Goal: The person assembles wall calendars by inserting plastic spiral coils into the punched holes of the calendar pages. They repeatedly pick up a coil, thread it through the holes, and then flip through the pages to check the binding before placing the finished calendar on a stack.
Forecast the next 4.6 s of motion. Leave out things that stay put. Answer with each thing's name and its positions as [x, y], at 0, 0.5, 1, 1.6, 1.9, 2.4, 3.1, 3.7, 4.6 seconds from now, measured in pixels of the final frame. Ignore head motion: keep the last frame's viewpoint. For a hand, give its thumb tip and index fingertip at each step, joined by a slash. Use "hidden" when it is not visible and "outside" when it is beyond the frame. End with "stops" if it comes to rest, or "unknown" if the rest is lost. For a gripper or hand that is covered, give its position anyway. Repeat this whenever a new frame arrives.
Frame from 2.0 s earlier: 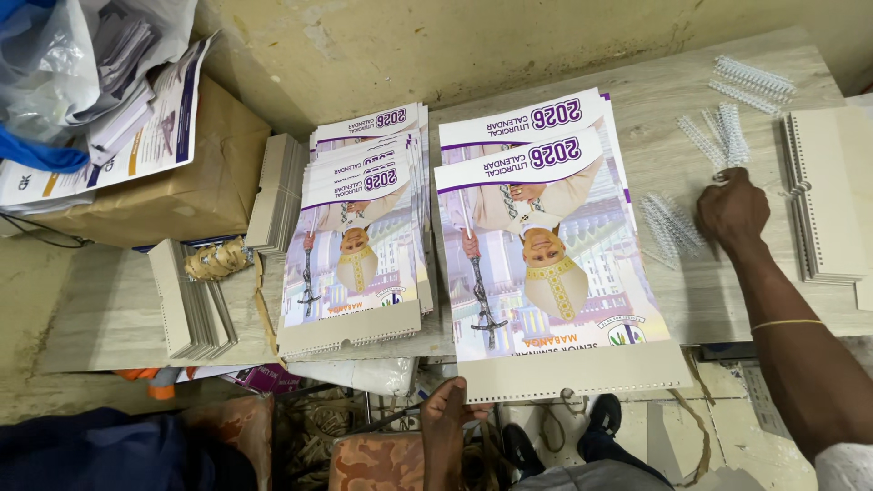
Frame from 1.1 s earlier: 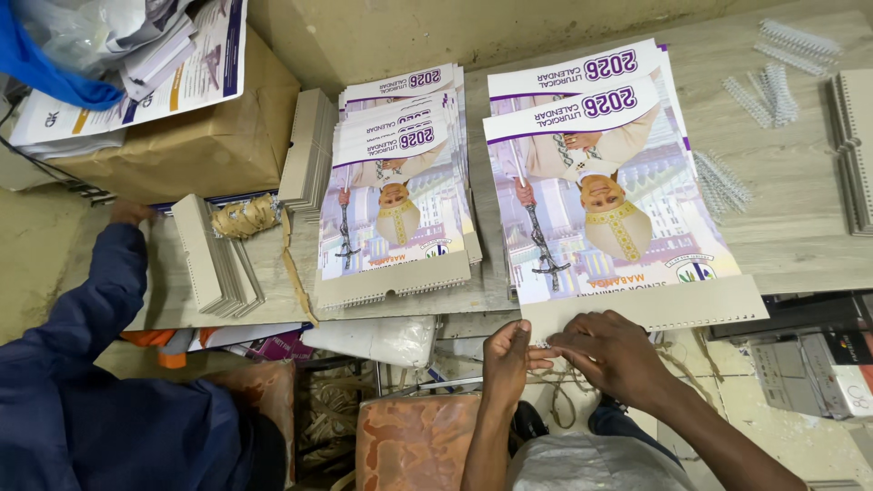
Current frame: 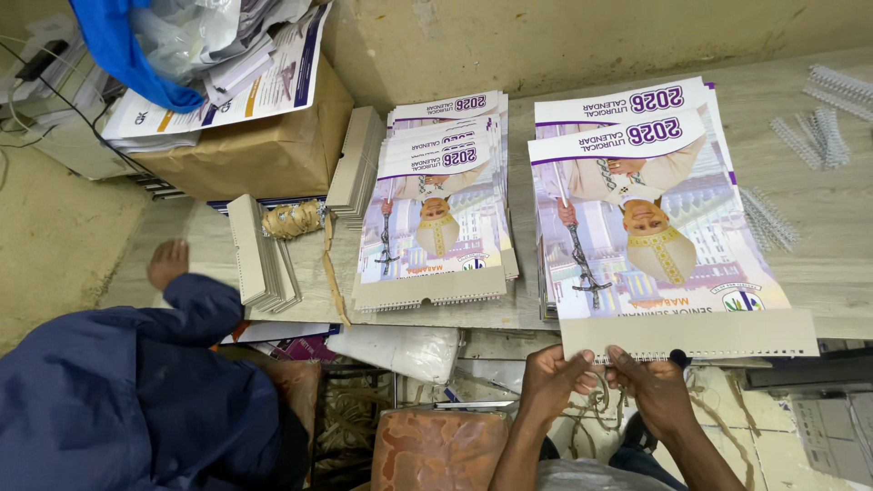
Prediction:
2026 calendar with cardboard header: [655, 239] [651, 233] [635, 234] [626, 236] [638, 233] [629, 232] [654, 231] stops
white binding coil: [617, 360] [618, 353] [607, 346] stops
white binding coil: hidden hidden [765, 224] [796, 213] [788, 213] [866, 217] [855, 256] [807, 240] [823, 234]
white binding coil: hidden hidden hidden [797, 226] [794, 220] [846, 224] outside outside outside
left hand: [591, 352]/[592, 361] [588, 340]/[567, 379] [594, 342]/[608, 349] [608, 343]/[613, 360] [640, 338]/[649, 349] [643, 339]/[659, 361] outside [837, 241]/[827, 230] [847, 235]/[832, 230]
right hand: [612, 352]/[612, 376] [651, 336]/[655, 383] [771, 230]/[766, 248] [794, 193]/[791, 217] [789, 222]/[821, 255] outside/[872, 226] outside/[840, 303] outside/[850, 264] [859, 245]/outside

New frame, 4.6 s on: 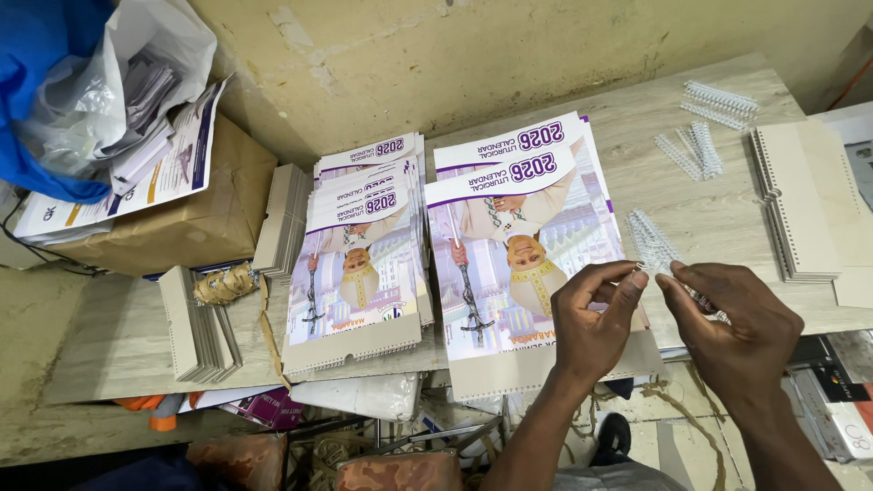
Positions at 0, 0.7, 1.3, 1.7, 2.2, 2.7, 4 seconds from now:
white binding coil: [630, 273] [631, 268] [612, 274] [600, 287] [596, 306] [639, 309] [653, 322]
white binding coil: [693, 293] [662, 268] [663, 296] [649, 282] [649, 292] [679, 311] [692, 293]
left hand: [639, 277]/[639, 268] [638, 273]/[639, 260] [620, 271]/[627, 264] [618, 281]/[618, 272] [620, 291]/[612, 277] [647, 315]/[652, 299] [659, 294]/[673, 305]
right hand: [661, 279]/[674, 266] [667, 285]/[658, 272] [669, 286]/[645, 278] [651, 294]/[646, 285] [659, 297]/[657, 299] [666, 302]/[680, 295] [703, 306]/[703, 290]

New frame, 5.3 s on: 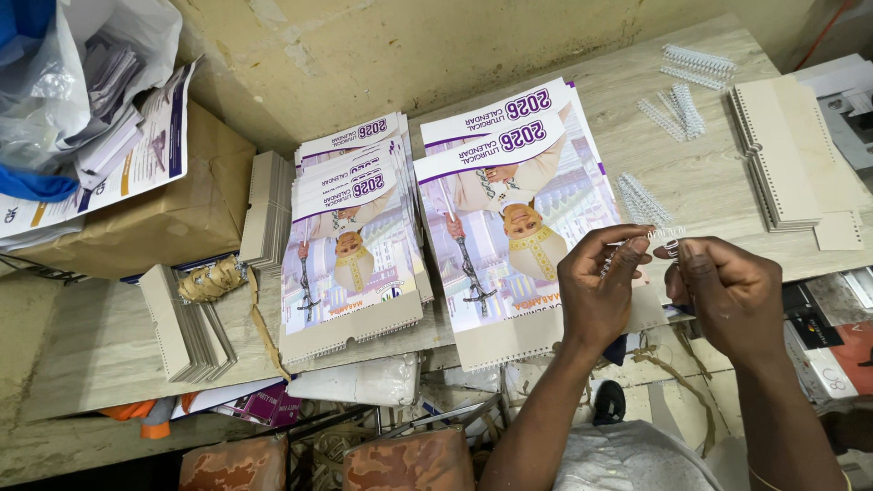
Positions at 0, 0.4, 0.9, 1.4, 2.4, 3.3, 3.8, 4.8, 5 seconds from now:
white binding coil: [630, 248] [648, 243] [653, 239] [649, 238] [607, 272] [626, 337] [621, 339] [599, 338] [601, 338]
white binding coil: [671, 245] [669, 235] [692, 279] [677, 238] [696, 212] [730, 211] stops
left hand: [640, 241]/[646, 233] [659, 250]/[654, 242] [646, 239]/[645, 231] [654, 240]/[649, 223] [607, 249]/[600, 244] [560, 333]/[578, 346] [560, 333]/[575, 348] [555, 343]/[562, 349] [564, 339]/[569, 350]
right hand: [689, 244]/[673, 289] [678, 243]/[680, 236] [698, 243]/[677, 242] [679, 246]/[685, 233] [696, 189]/[692, 208] [593, 343]/[605, 380] [586, 340]/[595, 377] [624, 323]/[627, 331] [630, 315]/[617, 330]

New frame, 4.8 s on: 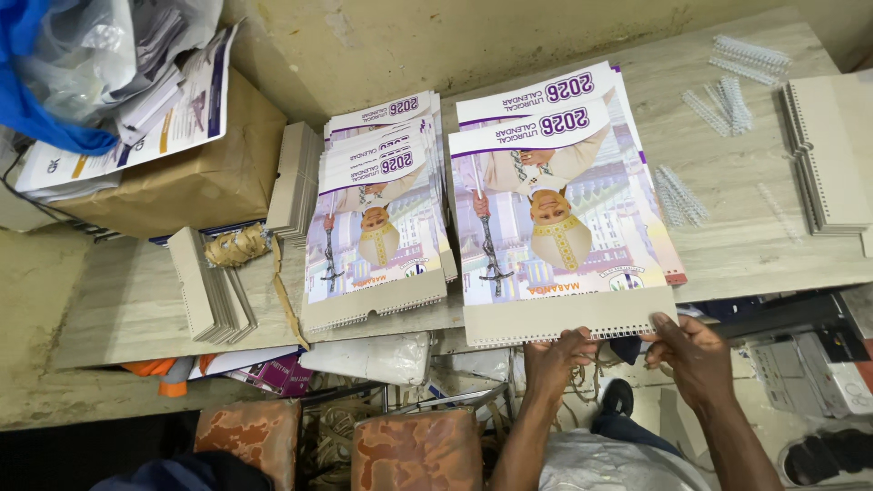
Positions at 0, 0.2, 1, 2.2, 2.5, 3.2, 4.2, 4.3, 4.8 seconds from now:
2026 calendar with cardboard header: [557, 221] [558, 223] [378, 253] [379, 237] stops
2026 calendar page set: [536, 97] [536, 97] [536, 97] [536, 97] [559, 184] [556, 186] [544, 183] [547, 181] [558, 172]
white binding coil: [514, 341] [518, 343] [336, 347] [346, 328] stops
white binding coil: [628, 331] [629, 332] [413, 327] [419, 305] stops
left hand: [583, 333]/[589, 340] [593, 329]/[596, 341] [337, 336]/[333, 358] [609, 288]/[589, 277] [592, 264]/[592, 272] [562, 270]/[565, 275] [561, 257]/[561, 267] [560, 256]/[562, 261] [520, 234]/[509, 221]
right hand: [655, 318]/[657, 327] [663, 311]/[646, 326] [419, 313]/[410, 338] [688, 330]/[677, 349] [709, 273]/[695, 279] [652, 260]/[651, 221] [625, 250]/[672, 204] [662, 232]/[696, 203] [608, 163]/[603, 144]

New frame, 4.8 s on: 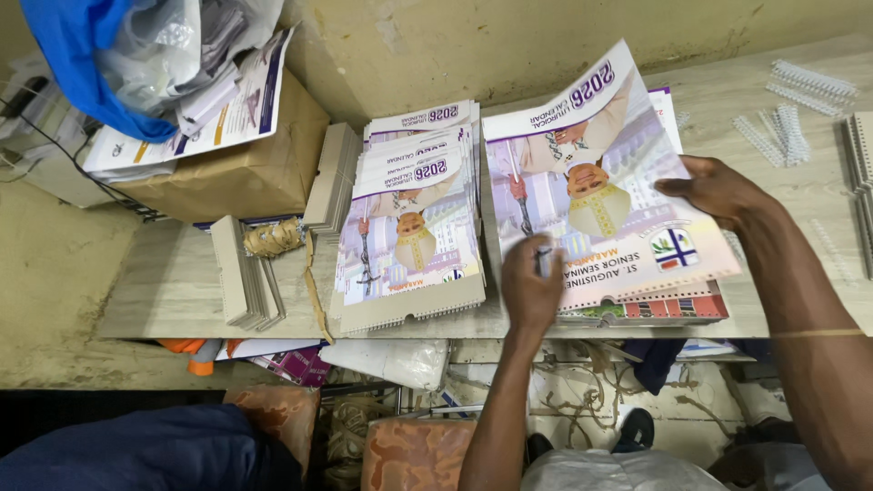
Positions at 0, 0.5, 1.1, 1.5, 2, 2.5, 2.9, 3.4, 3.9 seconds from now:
2026 calendar page set: [600, 191] [645, 95] [636, 145] [620, 195] [599, 254] [611, 245] [593, 255] stops
punched cardboard strip: [865, 170] [865, 170] [865, 170] [865, 170] outside [780, 248] [658, 306] [614, 367] [614, 360]
left hand: [559, 252]/[549, 238] [521, 164]/[524, 153] [539, 239]/[545, 244] [544, 327]/[535, 346] [528, 356]/[536, 362] [538, 348]/[531, 368] [525, 358]/[506, 380] [497, 363]/[511, 378] [509, 370]/[515, 373]
right hand: [657, 187]/[652, 167] [739, 167]/[742, 172] [730, 223]/[732, 242] [712, 247]/[698, 235] outside unknown

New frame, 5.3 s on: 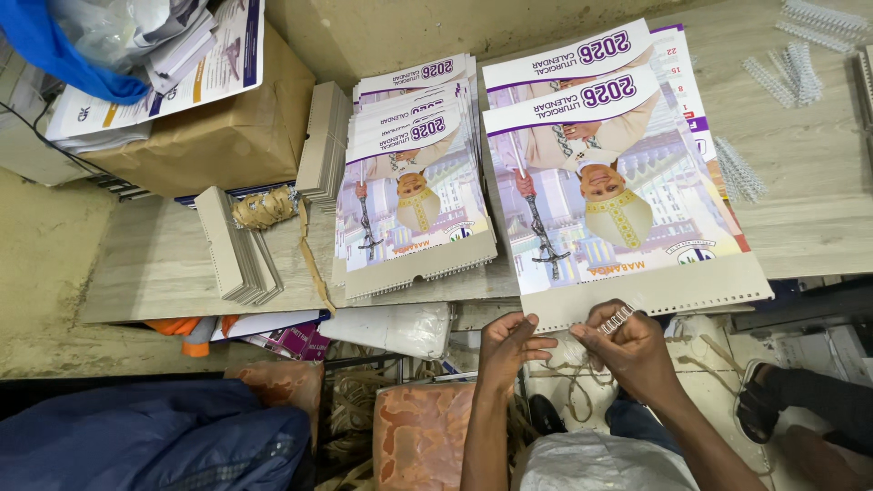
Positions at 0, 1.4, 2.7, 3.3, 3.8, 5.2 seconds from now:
2026 calendar page set: [611, 198] [606, 199] [607, 190] [596, 199] [591, 199] [598, 194]
white binding coil: [614, 322] [589, 330] [578, 317] [564, 327] [567, 324] [563, 317]
right hand: [579, 332]/[587, 346] [572, 341]/[598, 353] [611, 305]/[601, 351] [699, 116]/[705, 115] [696, 107]/[750, 92] [751, 156]/[783, 161]

